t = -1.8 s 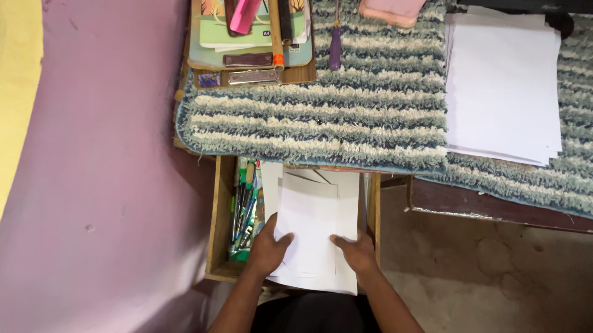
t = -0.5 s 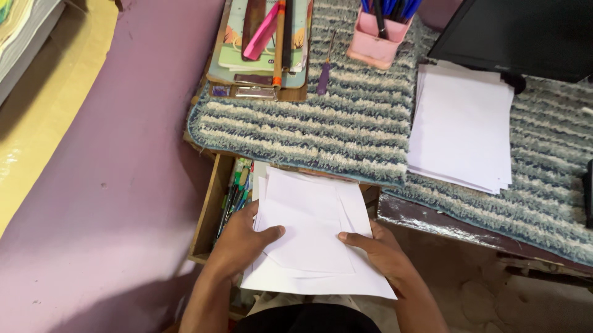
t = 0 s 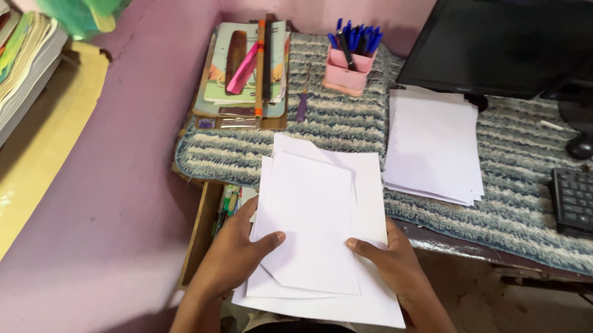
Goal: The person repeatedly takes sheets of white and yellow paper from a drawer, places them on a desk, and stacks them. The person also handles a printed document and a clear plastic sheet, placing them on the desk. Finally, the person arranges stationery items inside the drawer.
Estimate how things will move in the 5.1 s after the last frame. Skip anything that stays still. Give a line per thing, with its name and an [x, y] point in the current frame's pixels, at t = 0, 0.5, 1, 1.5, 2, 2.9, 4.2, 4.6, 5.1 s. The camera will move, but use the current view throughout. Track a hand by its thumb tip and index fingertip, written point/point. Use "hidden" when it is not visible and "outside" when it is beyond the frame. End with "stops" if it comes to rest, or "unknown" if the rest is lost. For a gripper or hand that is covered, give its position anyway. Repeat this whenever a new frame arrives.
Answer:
bunch of mixed-size white papers: [317, 231] [344, 209] [373, 191] [417, 180] [444, 163] [439, 136] [423, 131] stops
left hand: [284, 237]/[273, 195] [300, 212]/[299, 186] [323, 192]/[323, 170] [373, 185]/[366, 165] [410, 177]/[401, 147] [410, 155]/[407, 143] [372, 176]/[374, 167] [315, 213]/[318, 203] [249, 224]/[248, 208]
right hand: [347, 238]/[364, 220] [369, 227]/[389, 207] [388, 216]/[403, 210] [434, 208]/[446, 202] [464, 188]/[473, 182] [453, 159]/[467, 154] [335, 232]/[349, 219] [327, 262]/[341, 240] [333, 266]/[342, 245]

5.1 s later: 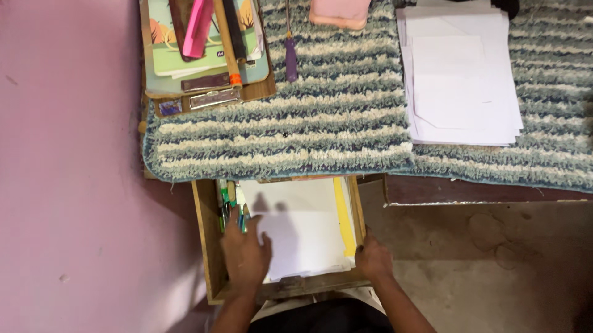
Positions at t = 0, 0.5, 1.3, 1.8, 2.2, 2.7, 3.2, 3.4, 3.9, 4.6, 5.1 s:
left hand: [264, 234]/[258, 215] [215, 269]/[210, 243] [209, 265]/[202, 238] [241, 262]/[236, 246] [263, 269]/[253, 255] [266, 266]/[255, 253] [273, 255]/[268, 248] [279, 253]/[276, 249] [259, 249]/[251, 242] [260, 265]/[253, 241] [257, 279]/[250, 254]
right hand: [362, 247]/[366, 222] [362, 246]/[367, 223] [360, 255]/[368, 234] [331, 263]/[345, 234] [317, 265]/[317, 245] [323, 256]/[336, 238] [321, 252]/[334, 235] [322, 251]/[331, 237] [327, 239]/[339, 236] [319, 254]/[323, 248] [323, 262]/[327, 247]

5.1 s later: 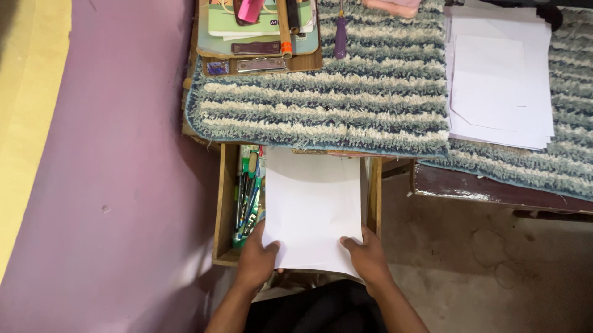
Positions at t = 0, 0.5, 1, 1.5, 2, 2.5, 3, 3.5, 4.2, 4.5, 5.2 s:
bunch of full-size white sheets: [313, 210] [321, 226] [331, 244] [388, 185] [437, 123] [470, 109] [484, 100] [503, 90] [501, 78] [511, 72] [500, 71]
left hand: [277, 245]/[271, 222] [275, 259]/[260, 211] [270, 274]/[244, 199] [336, 238]/[316, 145] [389, 177]/[360, 92] [423, 149]/[407, 115] [438, 140]/[430, 102] [465, 124]/[459, 91] [452, 125]/[451, 103] [460, 137]/[466, 94] [456, 168]/[460, 115]
right hand: [343, 238]/[346, 227] [368, 252]/[366, 235] [406, 262]/[398, 242] [470, 236]/[461, 205] [496, 187]/[487, 160] [513, 169]/[508, 155] [517, 151]/[517, 143] [531, 135]/[533, 129] [526, 116]/[557, 102] [483, 132]/[511, 111] [465, 157]/[483, 134]

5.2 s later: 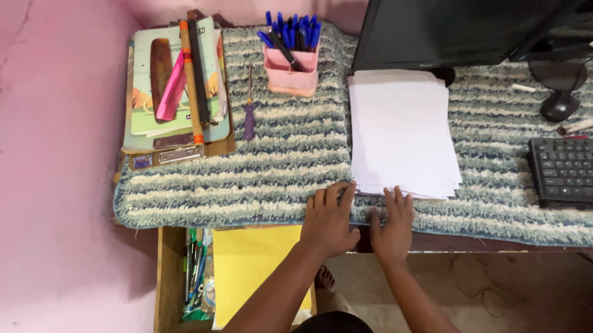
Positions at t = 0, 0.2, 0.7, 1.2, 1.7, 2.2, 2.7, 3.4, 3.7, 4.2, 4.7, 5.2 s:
large yellow envelope: [257, 276] [257, 276] [257, 276] [257, 276] [260, 263] [260, 261] [257, 262] [250, 264] [249, 276] [251, 284] [245, 302] outside
left hand: [354, 233]/[349, 183] [345, 246]/[343, 197] [292, 261]/[293, 222] [229, 275]/[226, 253] [222, 305]/[210, 292] [225, 306]/[215, 292] [225, 296]/[214, 292] [210, 289]/[201, 281] [205, 302]/[211, 287] [207, 318]/[207, 292] outside/[192, 314] outside
right hand: [375, 213]/[386, 190] [352, 233]/[364, 210] [307, 259]/[324, 236] [275, 281]/[286, 262] [279, 295]/[302, 280] [282, 292]/[300, 279] [283, 293]/[296, 284] [286, 288]/[305, 276] [281, 291]/[286, 282] [286, 302]/[292, 285] [288, 321]/[292, 302] outside

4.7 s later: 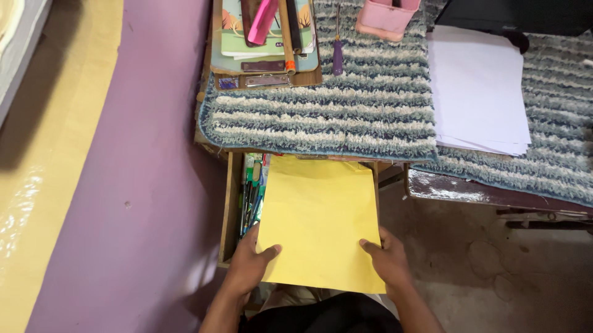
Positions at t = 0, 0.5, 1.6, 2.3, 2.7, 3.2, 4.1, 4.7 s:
large yellow envelope: [321, 222] [326, 251] [346, 268] [411, 236] [428, 204] [459, 152] [486, 116] [493, 87]
left hand: [279, 247]/[275, 223] [277, 265]/[265, 227] [277, 271]/[266, 221] [331, 270]/[311, 194] [350, 236]/[333, 193] [381, 195]/[363, 150] [427, 155]/[408, 118] [450, 141]/[428, 97]
right hand: [362, 242]/[362, 229] [377, 261]/[372, 246] [406, 252]/[397, 231] [467, 263]/[475, 217] [475, 244]/[492, 205] [484, 207]/[491, 182] [498, 184]/[509, 161] [510, 150]/[519, 133]

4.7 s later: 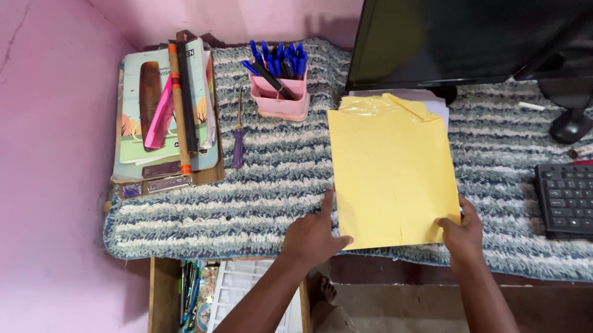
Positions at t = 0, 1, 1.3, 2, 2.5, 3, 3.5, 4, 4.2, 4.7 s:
large yellow envelope: [393, 171] [405, 159] [405, 160] [393, 161] stops
printed document: [241, 291] [241, 291] [241, 291] [241, 291] [241, 291] [241, 291] [250, 295] [254, 292] [256, 289] [248, 287]
left hand: [347, 243]/[325, 189] [347, 234]/[329, 184] [345, 235]/[327, 185] [298, 230]/[305, 219] [289, 247]/[297, 240] [254, 296]/[253, 296] [216, 328]/[202, 318] outside/[210, 328] outside/[225, 329] [215, 324]/[218, 315]
right hand: [439, 221]/[450, 198] [453, 204]/[466, 191] [449, 207]/[475, 201] [360, 252]/[382, 229] [313, 287]/[330, 265] [281, 330]/[284, 318] outside/[283, 320] outside/[283, 329] outside/[282, 327] [278, 320]/[297, 311]

